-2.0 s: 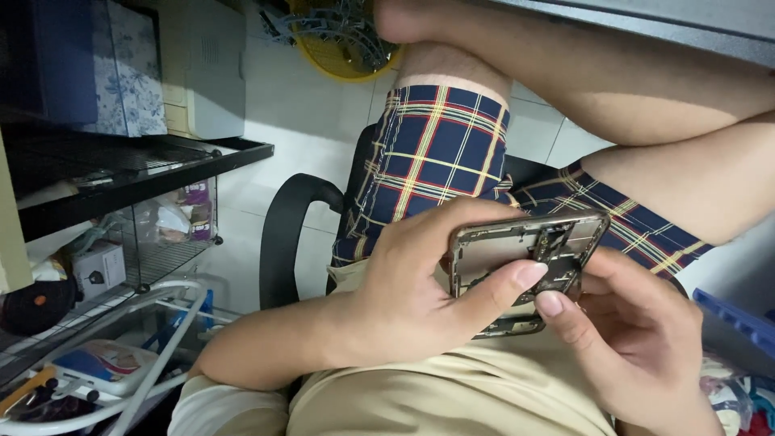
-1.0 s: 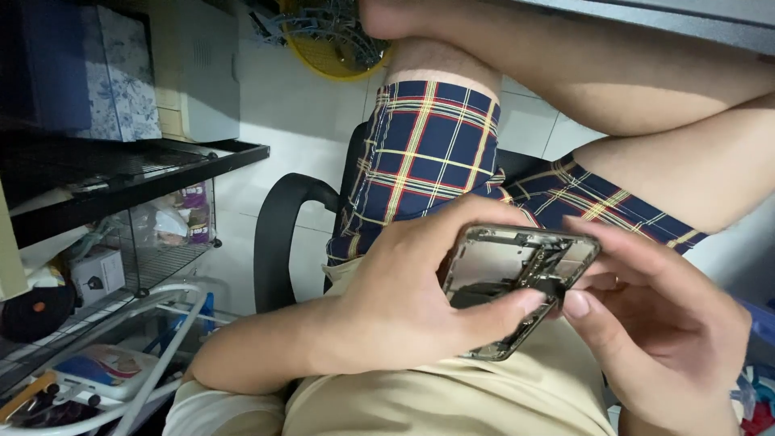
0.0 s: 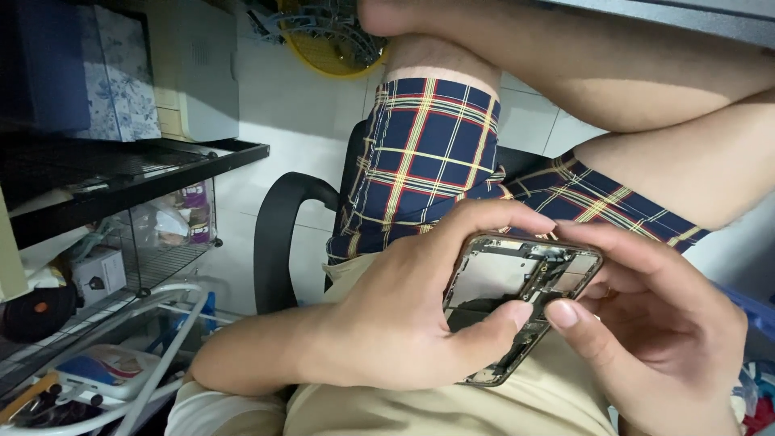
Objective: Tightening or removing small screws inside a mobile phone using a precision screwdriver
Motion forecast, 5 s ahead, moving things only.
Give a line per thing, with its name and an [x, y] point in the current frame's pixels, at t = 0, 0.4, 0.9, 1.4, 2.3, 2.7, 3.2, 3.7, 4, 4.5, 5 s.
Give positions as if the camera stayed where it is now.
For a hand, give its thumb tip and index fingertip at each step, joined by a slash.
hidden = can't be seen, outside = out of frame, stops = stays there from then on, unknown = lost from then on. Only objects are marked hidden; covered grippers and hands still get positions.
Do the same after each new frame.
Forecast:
opened smartphone chassis: [517, 300] [522, 293] [536, 305] [540, 325] [539, 314] [533, 308] [532, 304] [538, 312] [540, 307] stops
left hand: [514, 306]/[537, 220] [518, 321]/[547, 229] [524, 329]/[564, 261] [530, 346]/[573, 285] [528, 337]/[572, 273] [527, 329]/[561, 252] [534, 323]/[556, 239] [549, 319]/[574, 225] [543, 308]/[571, 230] [542, 311]/[561, 228] [544, 317]/[565, 236]
right hand: [554, 311]/[572, 230] [544, 307]/[574, 229] [538, 318]/[567, 243] [547, 341]/[576, 269] [549, 329]/[567, 256] [550, 312]/[572, 234] [548, 305]/[576, 223] [582, 304]/[597, 219] [566, 303]/[593, 217] [561, 304]/[585, 222] [563, 304]/[581, 230]

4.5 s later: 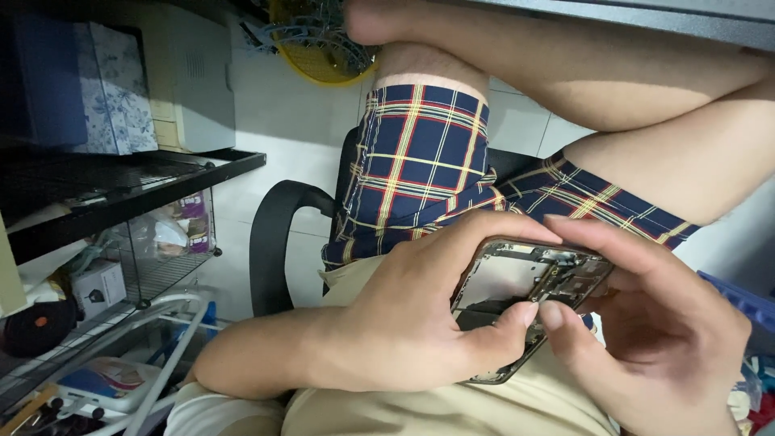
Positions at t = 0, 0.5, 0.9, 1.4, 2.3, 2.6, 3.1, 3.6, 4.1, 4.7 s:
left hand: [526, 310]/[542, 229] [527, 317]/[545, 236] [528, 315]/[544, 241] [526, 294]/[538, 218] [518, 291]/[538, 220] [525, 296]/[539, 227] [526, 301]/[536, 235] [511, 290]/[529, 222] [507, 291]/[532, 225] [494, 302]/[539, 218]
right hand: [546, 303]/[567, 222] [548, 303]/[564, 230] [547, 300]/[560, 238] [581, 289]/[586, 211] [555, 291]/[571, 217] [544, 295]/[571, 230] [540, 299]/[568, 241] [534, 293]/[558, 221] [535, 292]/[555, 223] [542, 294]/[562, 210]

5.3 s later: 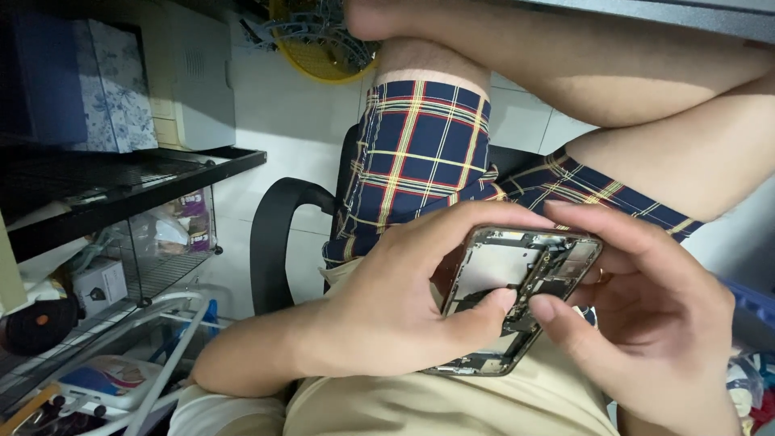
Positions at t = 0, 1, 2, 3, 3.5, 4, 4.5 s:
opened smartphone chassis: [512, 297] [520, 303] [527, 306] [525, 315] [529, 317] [525, 311] [522, 309]
left hand: [502, 294]/[537, 219] [512, 306]/[550, 233] [517, 318]/[563, 253] [517, 317]/[563, 245] [520, 323]/[568, 258] [518, 313]/[566, 244] [520, 309]/[563, 241]
right hand: [533, 298]/[562, 209] [554, 296]/[569, 224] [554, 299]/[562, 238] [561, 292]/[565, 232] [567, 296]/[571, 243] [570, 285]/[570, 228] [567, 278]/[566, 224]

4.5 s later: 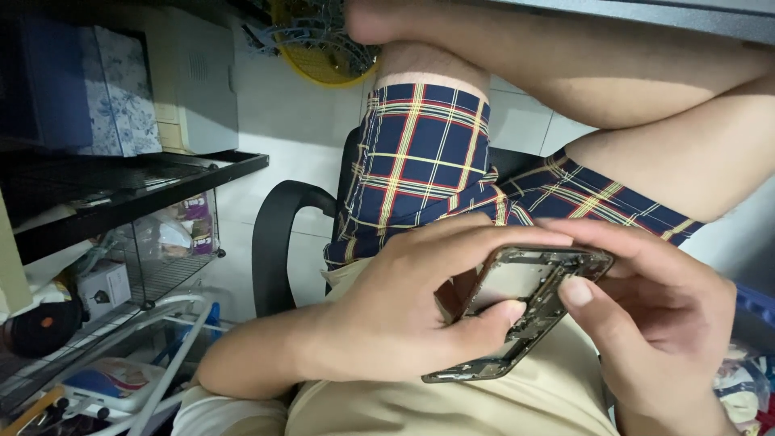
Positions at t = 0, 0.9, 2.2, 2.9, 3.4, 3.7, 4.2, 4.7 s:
opened smartphone chassis: [521, 308] [503, 265] [500, 164] [471, 114] [463, 152] [462, 164] [550, 157] [629, 156]
small SIM card tray: hidden hidden outside outside outside outside [659, 181] [711, 186]
left hand: [518, 307]/[560, 239] [506, 260]/[519, 169] [518, 196]/[493, 120] [502, 110]/[485, 64] [483, 160]/[484, 105] [482, 170]/[484, 99] [591, 198]/[541, 93] [634, 221]/[544, 84]
right hand: [566, 278]/[565, 224] [546, 294]/[586, 187] [553, 196]/[559, 109] outside outside outside [620, 208]/[646, 184] [686, 214]/[716, 198]

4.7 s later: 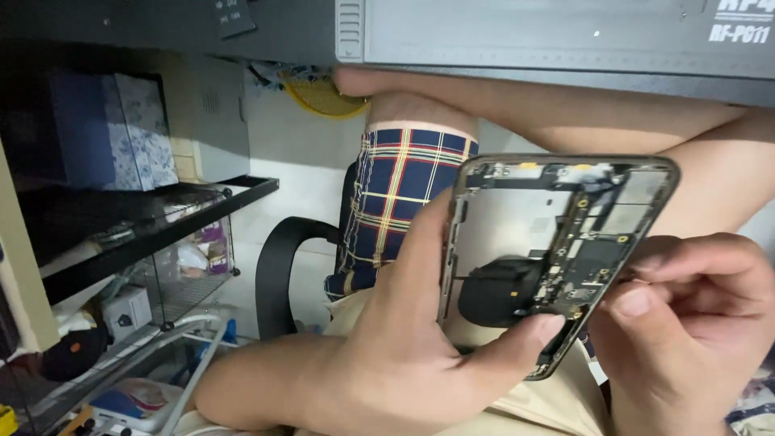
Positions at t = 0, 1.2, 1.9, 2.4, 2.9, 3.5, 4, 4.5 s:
opened smartphone chassis: [547, 257] [542, 246] [537, 242] [514, 232] [513, 235] [499, 236] [487, 255] [488, 285]
small SIM card tray: [630, 277] [620, 268] [611, 261] hidden hidden hidden hidden hidden
left hand: [547, 321]/[480, 181] [536, 309]/[484, 171] [529, 291]/[501, 160] [515, 287]/[473, 158] [511, 296]/[458, 172] [510, 299]/[443, 197] [507, 295]/[483, 179] [492, 324]/[513, 219]
right hand: [623, 290]/[656, 271] [624, 282]/[662, 263] [606, 278]/[642, 259] [575, 294]/[602, 260] [579, 299]/[607, 268] [566, 300]/[583, 273] [555, 326]/[568, 282] [547, 324]/[539, 303]

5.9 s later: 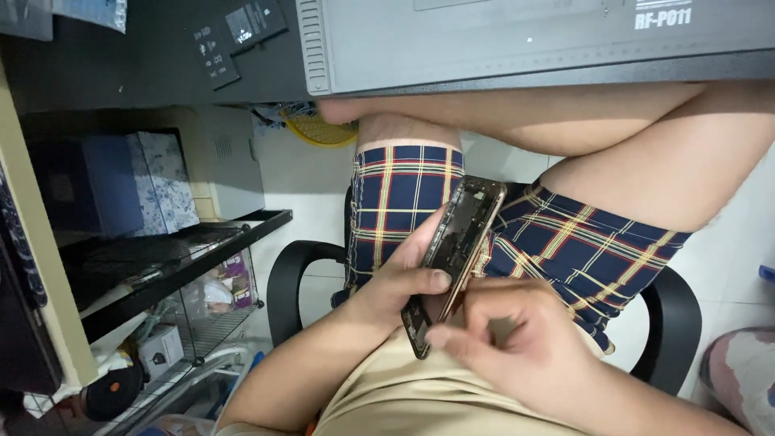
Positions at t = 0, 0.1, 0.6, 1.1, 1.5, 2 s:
opened smartphone chassis: [452, 264] [452, 261] [440, 229] [456, 237] [460, 235] [423, 204]
left hand: [447, 278]/[471, 200] [447, 276]/[469, 196] [465, 248]/[422, 168] [472, 266]/[420, 196] [462, 262]/[418, 188] [430, 214]/[395, 157]
right hand: [429, 335]/[491, 357] [417, 369]/[478, 376] [498, 323]/[496, 301] [508, 279]/[507, 273] [504, 258]/[511, 277] [468, 247]/[475, 265]

